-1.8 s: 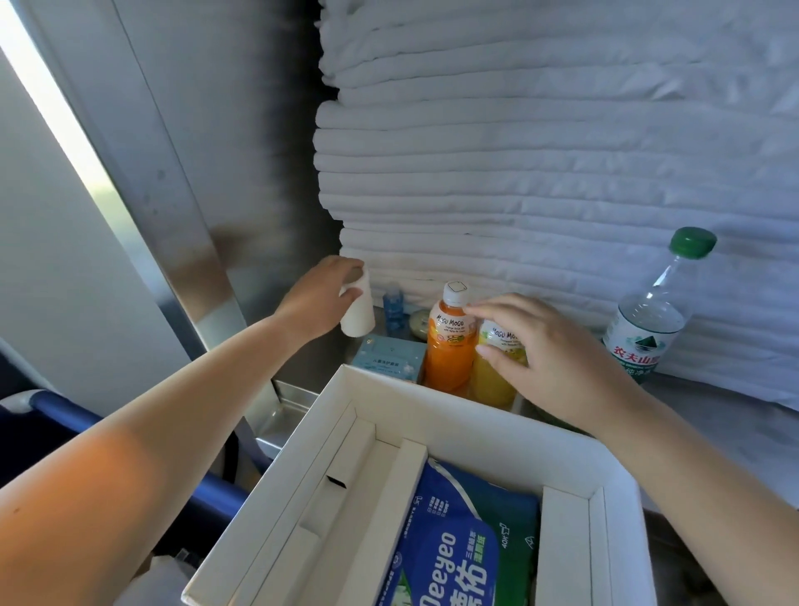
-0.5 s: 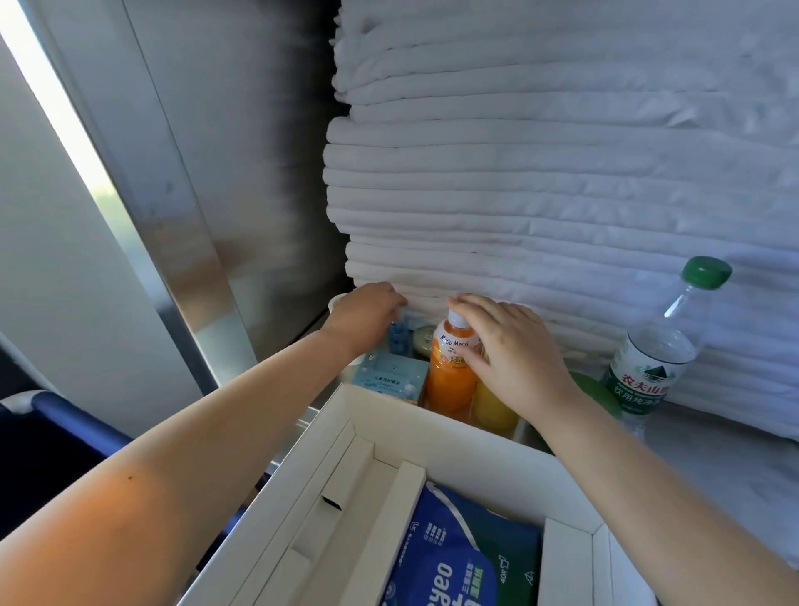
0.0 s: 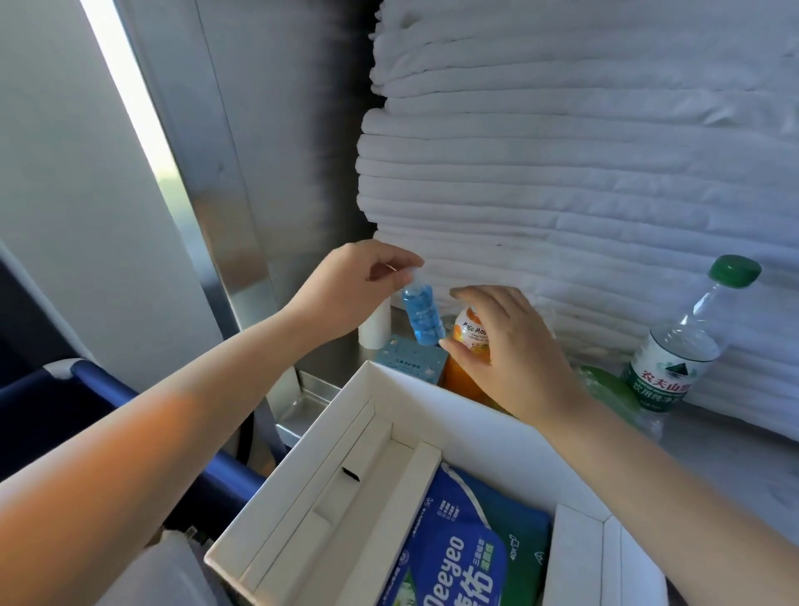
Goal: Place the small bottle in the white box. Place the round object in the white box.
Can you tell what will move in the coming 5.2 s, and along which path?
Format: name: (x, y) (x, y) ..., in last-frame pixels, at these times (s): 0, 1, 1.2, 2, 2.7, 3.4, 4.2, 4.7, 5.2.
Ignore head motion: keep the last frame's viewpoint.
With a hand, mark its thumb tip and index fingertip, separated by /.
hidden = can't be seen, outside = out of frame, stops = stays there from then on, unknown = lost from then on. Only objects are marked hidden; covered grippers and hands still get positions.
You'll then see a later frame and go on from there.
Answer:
small blue bottle: (421, 309) (366, 433) (358, 472) (342, 544) (326, 577) (330, 560) stops
left hand: (409, 269)/(423, 258) (347, 443)/(340, 423) (348, 502)/(338, 474) (309, 535)/(329, 534) (315, 566)/(323, 546) (396, 410)/(396, 339) (458, 328)/(467, 320) (454, 337)/(454, 313) (454, 336)/(459, 312)
right hand: (443, 340)/(453, 296) (390, 440)/(381, 410) (389, 464)/(365, 438) (358, 512)/(334, 504) (376, 508)/(351, 531) (475, 435)/(461, 366) (492, 401)/(468, 365) stops

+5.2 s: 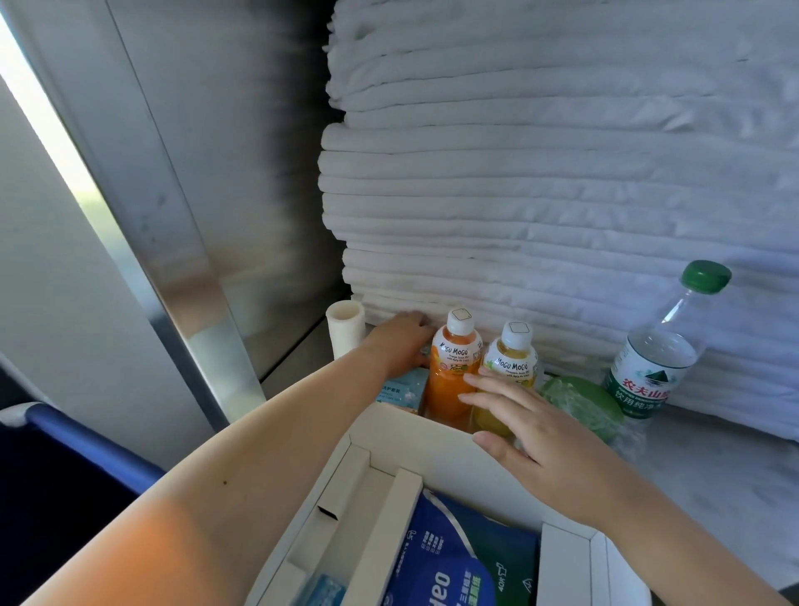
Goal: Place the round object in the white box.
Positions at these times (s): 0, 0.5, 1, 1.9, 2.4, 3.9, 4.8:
round pale green case with black loop: hidden (410, 335) (390, 351) (353, 479) (352, 517) (351, 534) (354, 596)
left hand: (434, 353)/(437, 327) (401, 336)/(410, 307) (382, 368)/(396, 312) (371, 497)/(366, 422) (381, 533)/(349, 461) (353, 544)/(347, 502) (360, 469)/(379, 398)
right hand: (471, 434)/(447, 391) (470, 441)/(444, 394) (460, 424)/(445, 371) (414, 433)/(414, 435) (391, 450)/(381, 452) (406, 467)/(386, 467) (459, 458)/(416, 441)

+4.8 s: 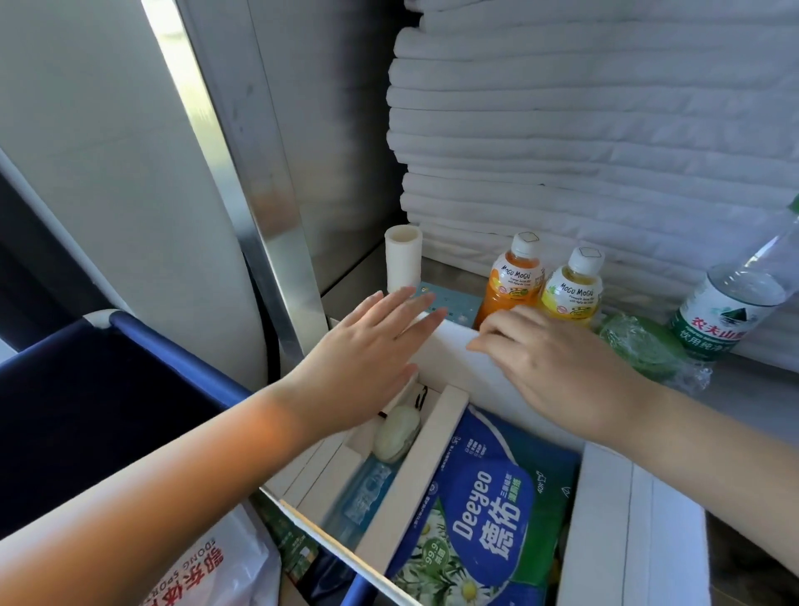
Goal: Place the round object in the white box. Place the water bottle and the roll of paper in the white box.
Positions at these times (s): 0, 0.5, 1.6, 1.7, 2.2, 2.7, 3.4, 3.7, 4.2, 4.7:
clear water bottle with green cap: (730, 304) (730, 304) (730, 304) (730, 304) (730, 304) (730, 304) (730, 304) (747, 287) outside (705, 366)
left hand: (420, 369)/(441, 308) (450, 374)/(467, 304) (473, 388)/(498, 316) (481, 391)/(507, 320) (514, 400)/(541, 333) (519, 395)/(547, 331) (494, 418)/(526, 345) (489, 424)/(519, 350) (514, 413)/(552, 337) (523, 400)/(546, 331)
right hand: (514, 372)/(473, 351) (567, 366)/(509, 336) (646, 446)/(631, 376) (656, 449)/(643, 378) (673, 470)/(691, 391) (672, 468)/(659, 390) (711, 282)/outside (711, 280)/(790, 271) (792, 254)/outside (700, 384)/(731, 309)

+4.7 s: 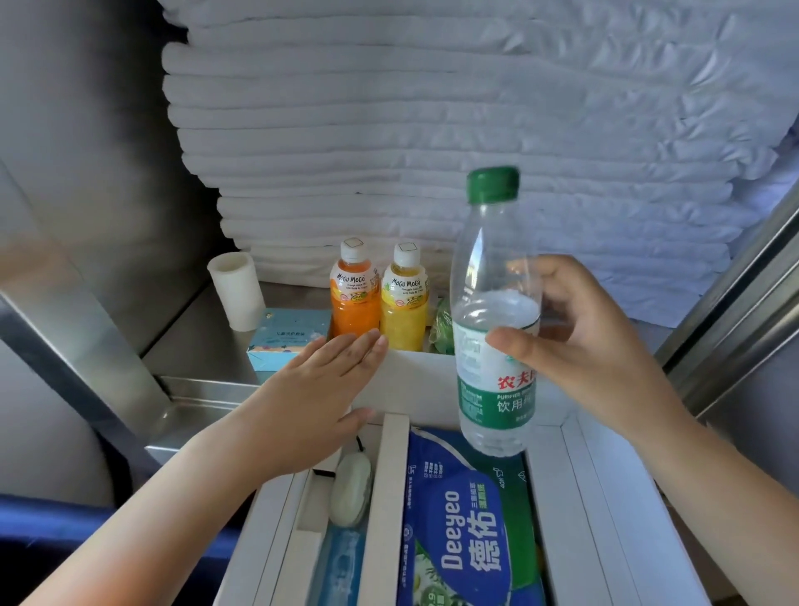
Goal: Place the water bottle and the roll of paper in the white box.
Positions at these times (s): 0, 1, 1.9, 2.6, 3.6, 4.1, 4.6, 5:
clear water bottle with green cap: (496, 321) (476, 375) (488, 385) (501, 428) (459, 431) (460, 431) stops
white paper roll: (237, 291) (246, 288) (344, 320) (355, 411) (344, 438) stops
left hand: (382, 396)/(385, 326) (258, 283)/(249, 240) (342, 303)/(331, 248) (377, 465)/(350, 409) (356, 461)/(373, 419) (353, 464)/(364, 431) (350, 467)/(355, 442) (345, 469)/(351, 445)
right hand: (493, 337)/(504, 271) (470, 403)/(471, 323) (482, 420)/(480, 331) (489, 478)/(445, 357) (445, 459)/(453, 415) (442, 454)/(437, 404) (454, 441)/(438, 405) (483, 455)/(457, 394)

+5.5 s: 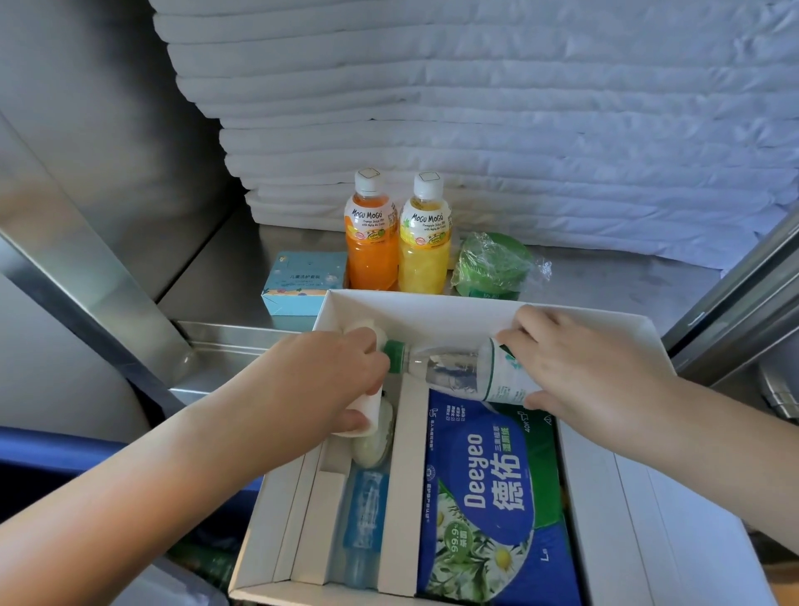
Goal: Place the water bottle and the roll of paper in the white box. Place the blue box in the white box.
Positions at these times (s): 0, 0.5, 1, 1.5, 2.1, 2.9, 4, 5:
white paper roll: (362, 380) (362, 400) (357, 390) (353, 380) stops
small light blue box: (305, 282) (305, 282) (305, 282) (305, 282) (313, 271) (275, 226) (473, 510) (485, 443)
left hand: (370, 406)/(378, 377) (424, 396)/(439, 329) (423, 395)/(441, 316) (328, 267)/(339, 240) (325, 309)/(327, 247) (302, 273)/(270, 197) (483, 543)/(496, 432) (476, 468)/(526, 422)
right hand: (509, 403)/(500, 345) (513, 397)/(506, 348) (507, 409)/(491, 340) (479, 349)/(472, 318) (470, 341)/(456, 314) (477, 348)/(461, 321) (486, 402)/(463, 327) (494, 398)/(467, 321)

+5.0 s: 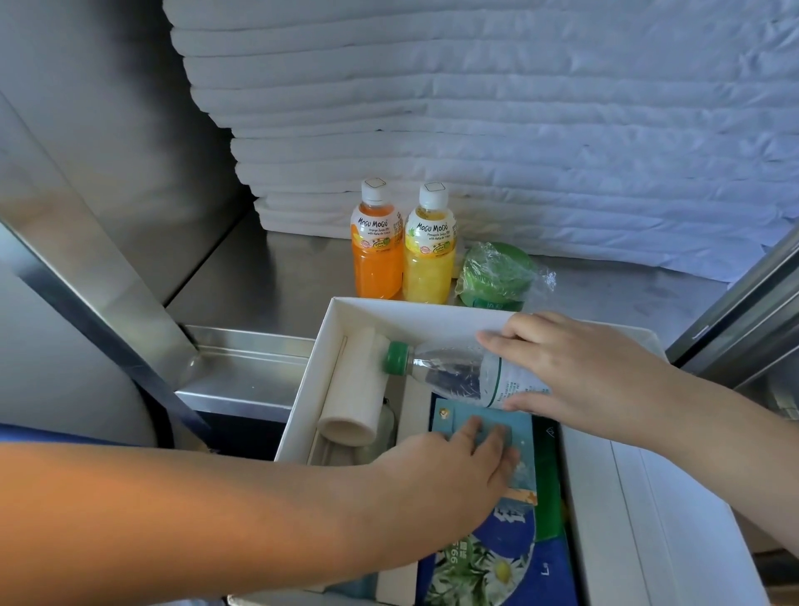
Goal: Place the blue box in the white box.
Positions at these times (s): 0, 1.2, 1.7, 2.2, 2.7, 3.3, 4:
small light blue box: (487, 452) (492, 429) (501, 419) stops
left hand: (477, 478)/(528, 432) (482, 480)/(519, 445) (505, 493)/(568, 436) (495, 494)/(558, 445) (454, 419)/(466, 387) (406, 432)/(419, 358) (439, 341)/(443, 271)
right hand: (497, 407)/(470, 329) (510, 395)/(477, 337) (513, 397)/(492, 350) (512, 391)/(498, 346) (511, 392)/(495, 344) (537, 393)/(509, 340) (528, 330)/(510, 297)

